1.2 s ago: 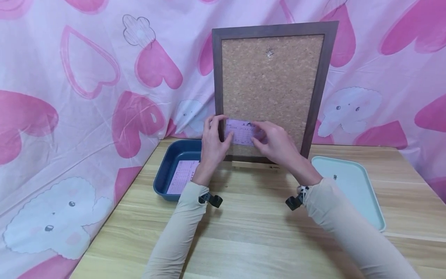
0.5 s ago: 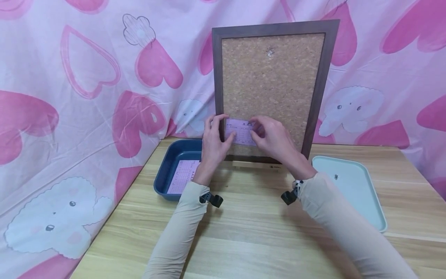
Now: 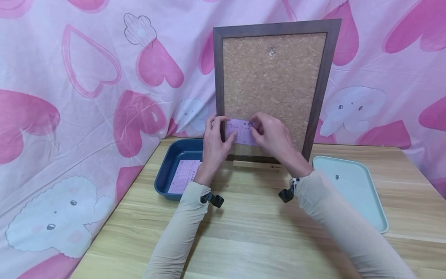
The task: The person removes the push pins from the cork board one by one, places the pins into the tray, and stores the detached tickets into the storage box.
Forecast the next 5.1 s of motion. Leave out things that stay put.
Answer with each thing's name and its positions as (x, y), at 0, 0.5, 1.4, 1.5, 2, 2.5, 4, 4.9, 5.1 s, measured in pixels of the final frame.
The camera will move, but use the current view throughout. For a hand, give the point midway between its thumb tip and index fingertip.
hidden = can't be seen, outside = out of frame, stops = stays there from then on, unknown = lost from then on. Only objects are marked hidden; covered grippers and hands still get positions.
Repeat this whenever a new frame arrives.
right hand: (251, 125) (251, 124) (252, 123) (252, 123) (252, 123) (252, 123) (253, 123) (260, 123) (265, 124)

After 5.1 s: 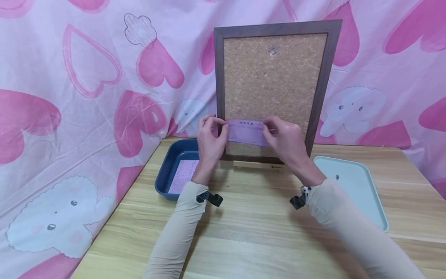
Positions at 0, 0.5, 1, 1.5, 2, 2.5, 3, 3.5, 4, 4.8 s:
pink paper ticket: (248, 133) (241, 132) (238, 127) (225, 138) (203, 146) (178, 170) (185, 178) stops
left hand: (226, 124) (216, 121) (212, 123) (204, 125) (194, 126) (181, 147) (193, 158) (195, 161) stops
right hand: (266, 124) (286, 126) (302, 136) (330, 140) (342, 139) (340, 153) (339, 162) (343, 169) (344, 171) (343, 173)

